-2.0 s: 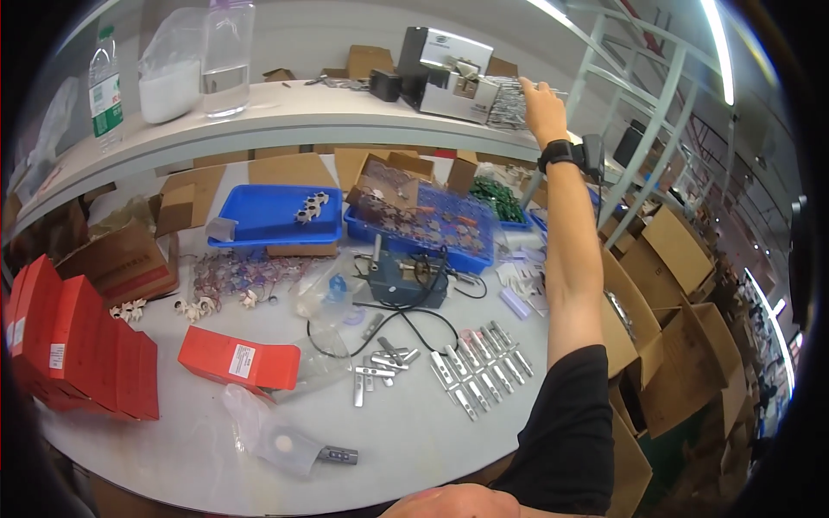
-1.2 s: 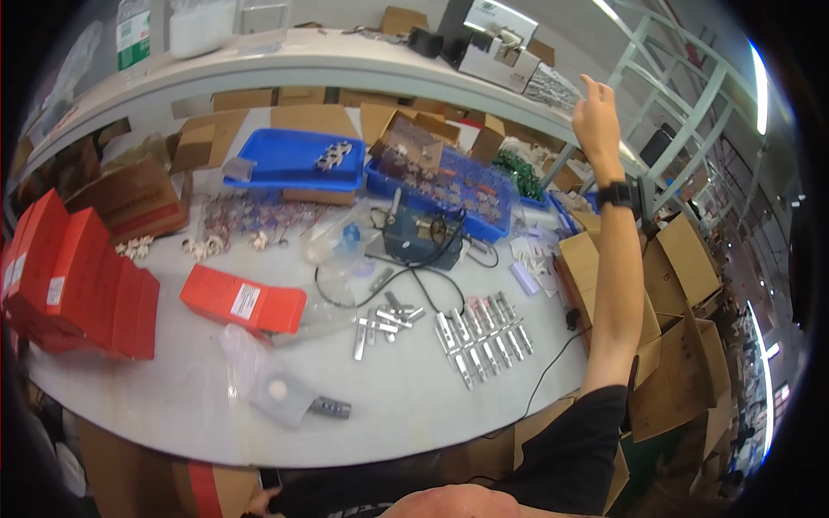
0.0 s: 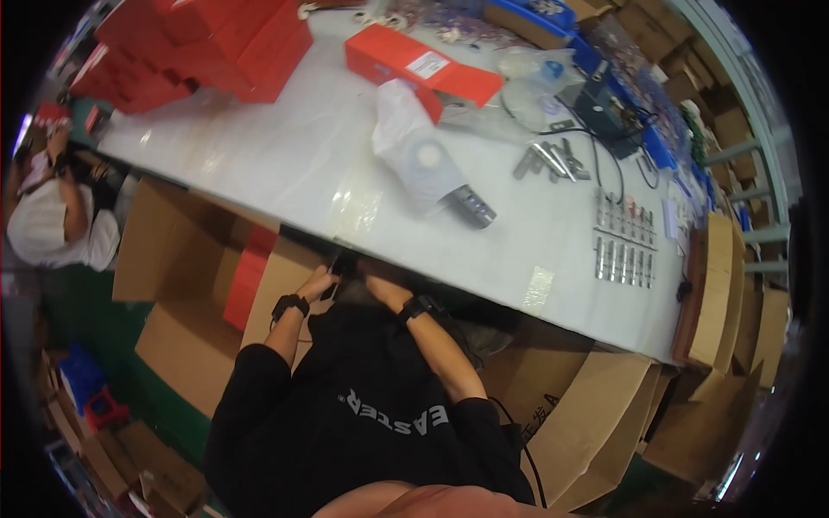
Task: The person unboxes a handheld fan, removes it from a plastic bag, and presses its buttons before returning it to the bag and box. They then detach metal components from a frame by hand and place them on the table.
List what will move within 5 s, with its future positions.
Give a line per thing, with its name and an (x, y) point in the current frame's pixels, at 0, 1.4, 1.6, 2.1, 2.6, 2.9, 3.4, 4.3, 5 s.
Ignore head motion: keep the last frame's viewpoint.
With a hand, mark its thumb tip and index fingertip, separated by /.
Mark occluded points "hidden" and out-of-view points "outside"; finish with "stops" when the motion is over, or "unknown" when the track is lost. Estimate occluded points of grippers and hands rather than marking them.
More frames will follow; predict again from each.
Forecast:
grey handheld fan: (448, 181) (448, 181) (453, 187) (480, 211) (470, 208) (470, 208) (470, 208) (475, 214) (477, 215)
silver fan handle cover plate: (549, 159) (549, 159) (549, 159) (549, 159) (549, 159) (561, 156) (515, 198) (481, 209) (488, 216)
black smartphone: (342, 264) (329, 287) hidden hidden hidden hidden hidden hidden hidden
left hand: (339, 275)/(343, 272) (335, 276)/(338, 278) (339, 284)/(341, 285) (342, 280)/(343, 279) (342, 284)/(341, 287) (343, 274)/(341, 271) (369, 324)/(375, 316) (466, 226)/(484, 204) (469, 221)/(478, 208)
right hand: (360, 269)/(364, 260) (463, 234)/(476, 212) (478, 236)/(493, 213) (489, 259)/(502, 228) (558, 173)/(560, 158) (549, 170)/(552, 161) (527, 215)/(524, 204) (496, 233)/(497, 221) (487, 250)/(495, 221)

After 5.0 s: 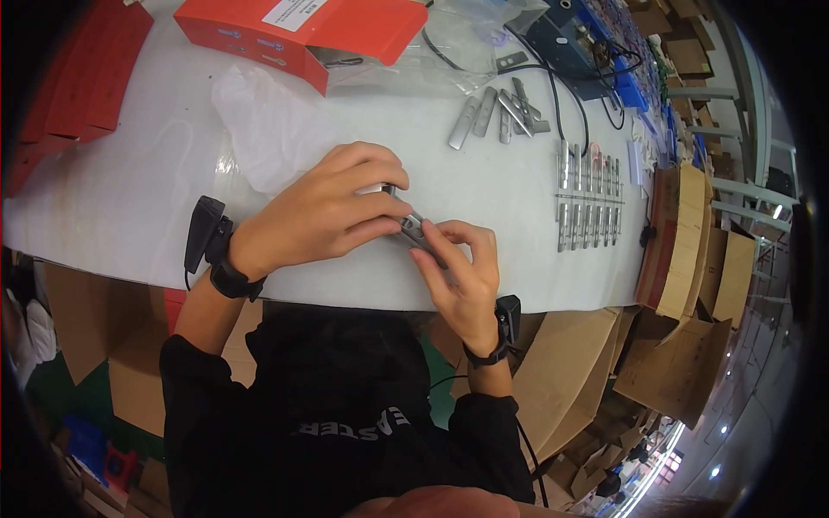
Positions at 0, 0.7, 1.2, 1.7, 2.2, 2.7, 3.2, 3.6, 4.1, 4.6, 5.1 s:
grey handheld fan: (399, 215) (390, 217) (386, 214) (384, 210) (374, 210) (378, 214) (364, 218) (364, 227) (366, 219) (377, 215) (379, 215)
translucent white plastic bag: (275, 136) (274, 135) (282, 139) (283, 135) (309, 127) (277, 165) (266, 171) (263, 176) (266, 187) (275, 186) (274, 185)
silver fan handle cover plate: (416, 229) (418, 227) (434, 235) (441, 239) (399, 263) (388, 250) (378, 244) (377, 244) (369, 238) (381, 231) (383, 229)
left hand: (389, 230)/(400, 213) (379, 243)/(394, 216) (378, 241)/(399, 215) (373, 236)/(401, 206) (338, 224)/(339, 152) (378, 268)/(338, 192) (372, 276)/(337, 206) (378, 271)/(334, 209) (376, 265)/(341, 212) (367, 261)/(345, 208) (366, 266)/(348, 209)
right hand: (419, 251)/(426, 220) (411, 253)/(420, 226) (413, 260)/(434, 232) (412, 255)/(432, 231) (379, 286)/(401, 243) (398, 273)/(391, 245) (385, 283)/(387, 246) (383, 295)/(385, 242) (379, 293)/(382, 240) (383, 274)/(388, 241) (384, 277)/(386, 250)

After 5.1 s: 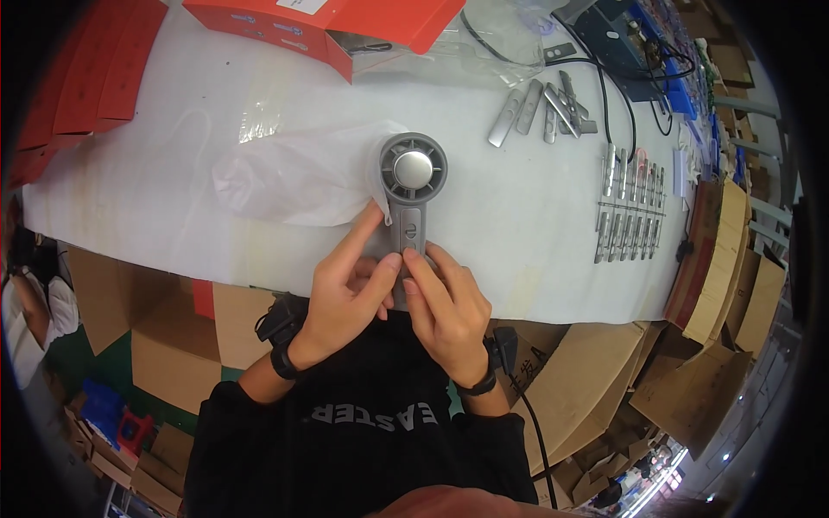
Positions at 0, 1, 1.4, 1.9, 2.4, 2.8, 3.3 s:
grey handheld fan: (411, 211) (401, 213) (383, 225) (369, 225) hidden hidden hidden
translucent white plastic bag: (298, 176) (290, 132) (320, 128) (304, 175) (366, 277) (504, 397) (410, 366)
silver fan handle cover plate: (411, 234) (407, 243) (402, 249) (400, 257) hidden hidden hidden
left hand: (393, 265)/(378, 202) (345, 208)/(350, 143) (343, 228)/(376, 187) (370, 247)/(397, 224) (409, 339)/(430, 333) (472, 451)/(505, 448) (434, 408)/(452, 359)
right hand: (412, 277)/(414, 250) (393, 283)/(423, 240) (403, 288)/(440, 243) (407, 290)/(432, 258) (409, 331)/(451, 282) (490, 364)/(487, 343) (401, 370)/(415, 353)

